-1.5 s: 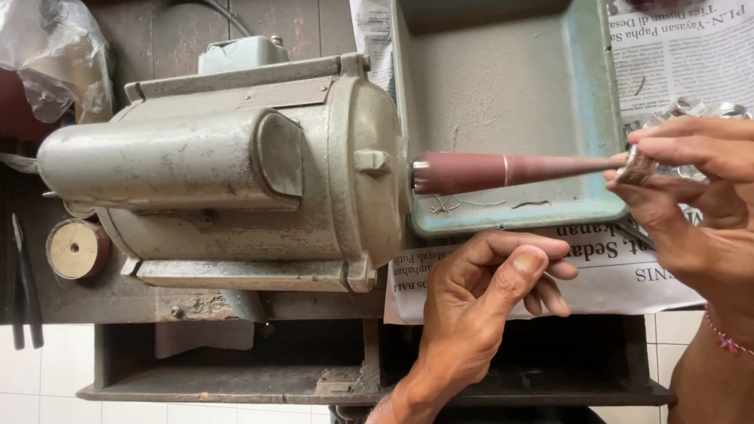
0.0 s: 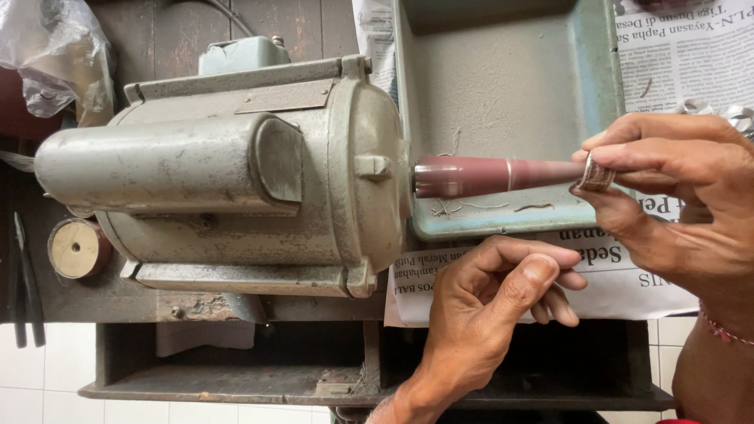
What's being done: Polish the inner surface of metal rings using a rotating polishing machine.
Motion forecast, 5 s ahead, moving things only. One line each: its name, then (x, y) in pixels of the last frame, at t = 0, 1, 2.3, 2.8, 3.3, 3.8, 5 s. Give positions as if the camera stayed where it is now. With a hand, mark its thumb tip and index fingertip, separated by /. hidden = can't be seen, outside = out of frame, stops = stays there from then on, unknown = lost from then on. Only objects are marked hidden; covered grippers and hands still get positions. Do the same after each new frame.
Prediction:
silver metal ring: (596, 174) (597, 186) (592, 166) (587, 169) (585, 172) (588, 177) (651, 175)
right hand: (580, 188)/(594, 157) (581, 205)/(584, 168) (584, 182)/(593, 145) (592, 164)/(576, 160) (588, 164)/(575, 176) (574, 201)/(590, 152) (633, 197)/(663, 154)

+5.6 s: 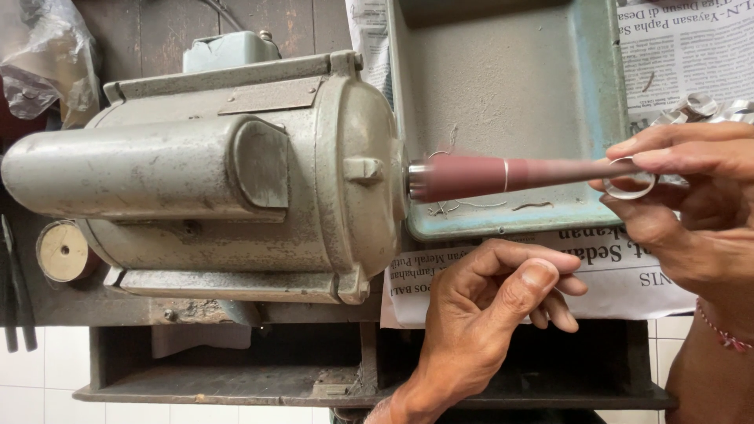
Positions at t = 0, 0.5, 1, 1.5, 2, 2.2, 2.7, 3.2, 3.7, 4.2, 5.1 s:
silver metal ring: (629, 178) (628, 168) (625, 159) (617, 165) (614, 161) (617, 159) (616, 165) (610, 170) (606, 178) (619, 177) (414, 268)
left hand: (548, 265)/(569, 267) (549, 266)/(572, 268) (554, 267)/(575, 269) (552, 269)/(575, 271) (555, 269)/(576, 270) (549, 265)/(570, 264) (551, 266)/(572, 265) (547, 262)/(568, 261) (548, 263)/(567, 261) (550, 263)/(569, 262) (514, 244)/(526, 229)
right hand: (612, 198)/(655, 162) (607, 184)/(658, 159) (600, 167)/(648, 150) (596, 174)/(608, 153) (596, 162)/(614, 157) (596, 162)/(639, 147) (596, 164)/(630, 164) (583, 175)/(630, 141) (581, 184)/(616, 158) (587, 189)/(625, 150) (639, 181)/(592, 170)

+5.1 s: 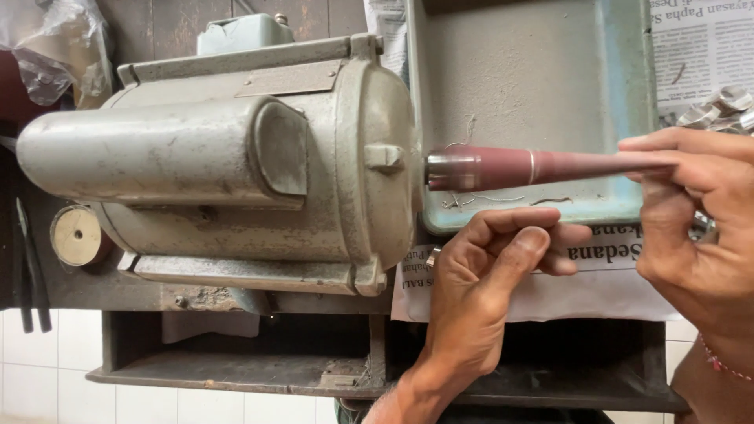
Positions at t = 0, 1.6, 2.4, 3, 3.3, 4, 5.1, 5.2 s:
silver metal ring: (434, 257) (672, 218) (700, 179) (688, 184) (685, 174) stops
left hand: (540, 234)/(553, 220) outside (722, 420)/(749, 417) (698, 382)/(724, 385) (695, 376)/(719, 379) (699, 365)/(719, 369) stops
right hand: (674, 173)/(623, 161) (678, 236)/(676, 196) (696, 198)/(688, 153) (685, 197)/(675, 155) (668, 198)/(694, 149) (649, 199)/(689, 160) (652, 193)/(693, 156) (651, 188)/(697, 165)

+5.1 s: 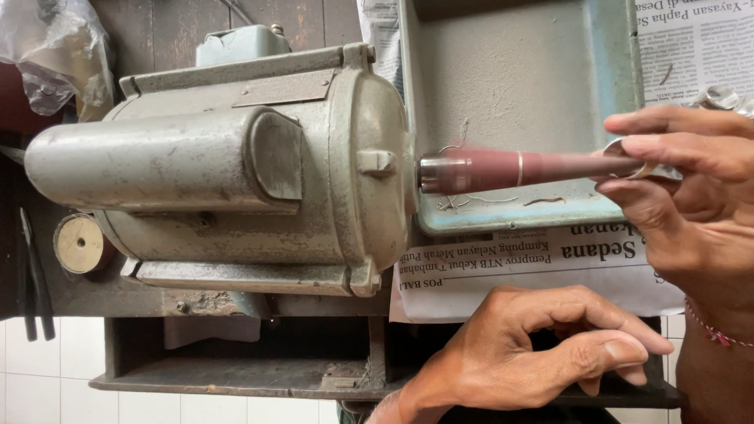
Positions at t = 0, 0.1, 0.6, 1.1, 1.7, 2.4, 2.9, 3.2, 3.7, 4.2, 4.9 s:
silver metal ring: (628, 159) (631, 161) (631, 161) (628, 161) (630, 166) (626, 156) (631, 161) (635, 153) (630, 153) (636, 157) (688, 151)
left hand: (640, 342)/(665, 345) (637, 343)/(665, 346) (638, 345)/(663, 347) (631, 336)/(654, 335) (619, 319)/(642, 314) stops
right hand: (607, 182)/(641, 145) (608, 177)/(646, 154) (598, 176)/(653, 172) (596, 172)/(630, 145) (610, 176)/(641, 172) (597, 156)/(617, 145) (612, 164)/(641, 162) (615, 156)/(644, 159) (608, 148)/(632, 149) (604, 161)/(635, 147) (717, 153)/(713, 112)

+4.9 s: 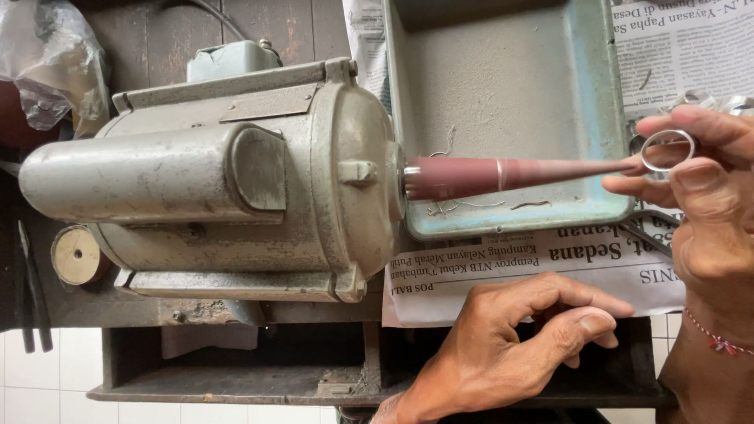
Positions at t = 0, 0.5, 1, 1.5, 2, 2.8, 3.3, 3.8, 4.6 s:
silver metal ring: (667, 153) (659, 147) (652, 155) (657, 162) (637, 165) (614, 179) (625, 170) (617, 179) (621, 177)
left hand: (604, 314)/(625, 311) (607, 319)/(631, 314) (611, 321)/(634, 318) (607, 321)/(632, 317) (607, 320)/(631, 315) (606, 321)/(631, 319) (611, 327)/(634, 322) (613, 327)/(636, 321) (609, 322)/(632, 317)
right hand: (693, 155)/(689, 115) (669, 157)/(667, 119) (679, 153)/(672, 136) (675, 168)/(685, 120) (648, 177)/(650, 143) (616, 207)/(649, 156) (621, 198)/(653, 155) (631, 193)/(632, 153) (597, 207)/(626, 170)

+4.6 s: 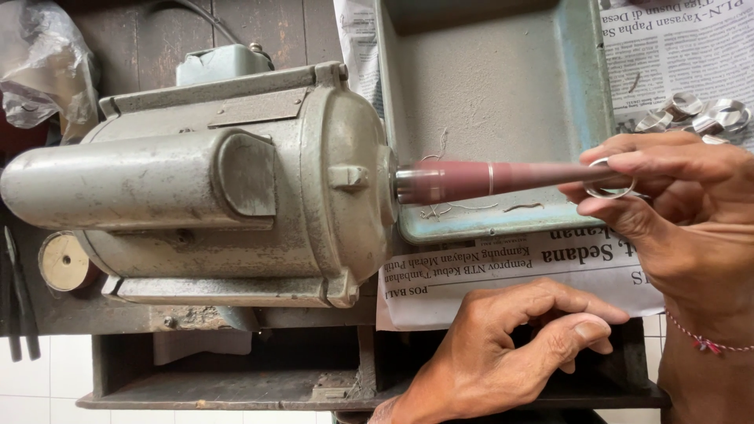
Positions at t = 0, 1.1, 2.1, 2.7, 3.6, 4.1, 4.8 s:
silver metal ring: (609, 178) (604, 176) (609, 161) (607, 167) (602, 176) (593, 170) (589, 168)
right hand: (587, 208)/(615, 171) (583, 188)/(624, 160) (582, 175)/(614, 159) (585, 167)/(607, 187) (587, 180)/(607, 166) (580, 168)/(596, 176) (563, 169)/(580, 154)

